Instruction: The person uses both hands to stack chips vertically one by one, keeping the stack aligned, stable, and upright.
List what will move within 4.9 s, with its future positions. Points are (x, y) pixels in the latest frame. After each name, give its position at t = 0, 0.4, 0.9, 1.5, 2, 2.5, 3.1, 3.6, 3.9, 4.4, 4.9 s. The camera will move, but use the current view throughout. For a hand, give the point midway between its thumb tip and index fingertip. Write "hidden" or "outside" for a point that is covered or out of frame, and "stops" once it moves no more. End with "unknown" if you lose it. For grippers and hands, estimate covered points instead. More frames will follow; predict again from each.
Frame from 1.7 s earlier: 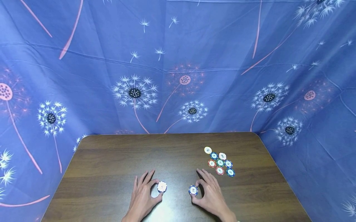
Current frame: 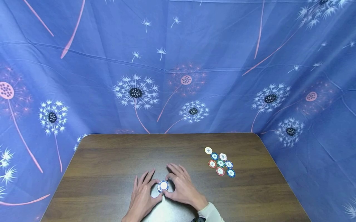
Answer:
right hand: (168, 188) (172, 185) (171, 187) (174, 187) (192, 189) (217, 191) (241, 180) (239, 176) stops

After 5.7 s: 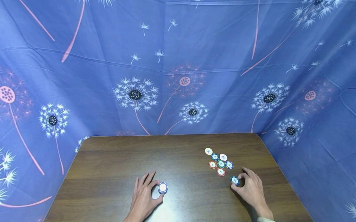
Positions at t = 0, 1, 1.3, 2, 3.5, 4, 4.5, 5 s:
light blue poker chip: (235, 180) (237, 190) (231, 189) (204, 187) (163, 186) stops
right hand: (241, 185) (243, 195) (238, 194) (210, 191) (167, 190) (166, 190) (176, 184) (198, 187)

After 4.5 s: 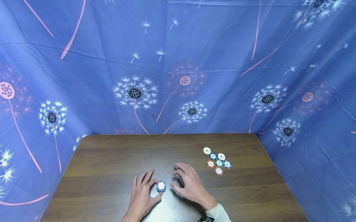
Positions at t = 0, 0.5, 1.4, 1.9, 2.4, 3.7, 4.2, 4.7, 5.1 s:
red poker chip: (219, 171) (219, 171) (219, 171) (219, 171) (219, 171) (219, 172) (221, 177) (222, 181) (218, 183)
right hand: (175, 183) (197, 186) (225, 179) (227, 174) (227, 174) (224, 175) (226, 181) (227, 185) (223, 187)

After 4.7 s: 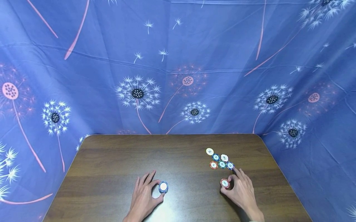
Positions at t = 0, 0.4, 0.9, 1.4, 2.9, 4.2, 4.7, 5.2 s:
red poker chip: (225, 183) (220, 185) (208, 186) (190, 188) (164, 186) stops
right hand: (230, 187) (226, 189) (214, 189) (194, 191) (169, 189) (211, 184) (230, 172) (236, 167)

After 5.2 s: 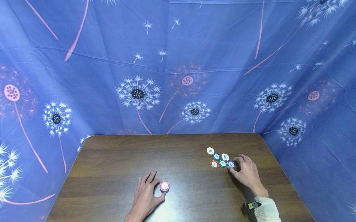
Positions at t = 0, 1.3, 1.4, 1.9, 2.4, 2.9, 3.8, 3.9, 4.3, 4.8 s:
dark blue poker chip: (231, 164) (232, 165) (232, 165) (233, 168) (235, 175) (235, 181) (211, 186) (206, 185) (186, 187) (173, 185)
right hand: (237, 166) (238, 169) (238, 170) (239, 173) (241, 179) (241, 185) (217, 190) (211, 190) (191, 191) (178, 189)

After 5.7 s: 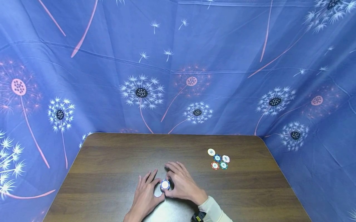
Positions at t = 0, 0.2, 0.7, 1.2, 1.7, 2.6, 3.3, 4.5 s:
orange poker chip: (215, 165) (215, 165) (215, 165) (215, 165) (215, 165) (215, 165) (215, 165) (209, 170)
right hand: (169, 187) (169, 188) (177, 185) (199, 188) (214, 188) (231, 173) (222, 168) (215, 174)

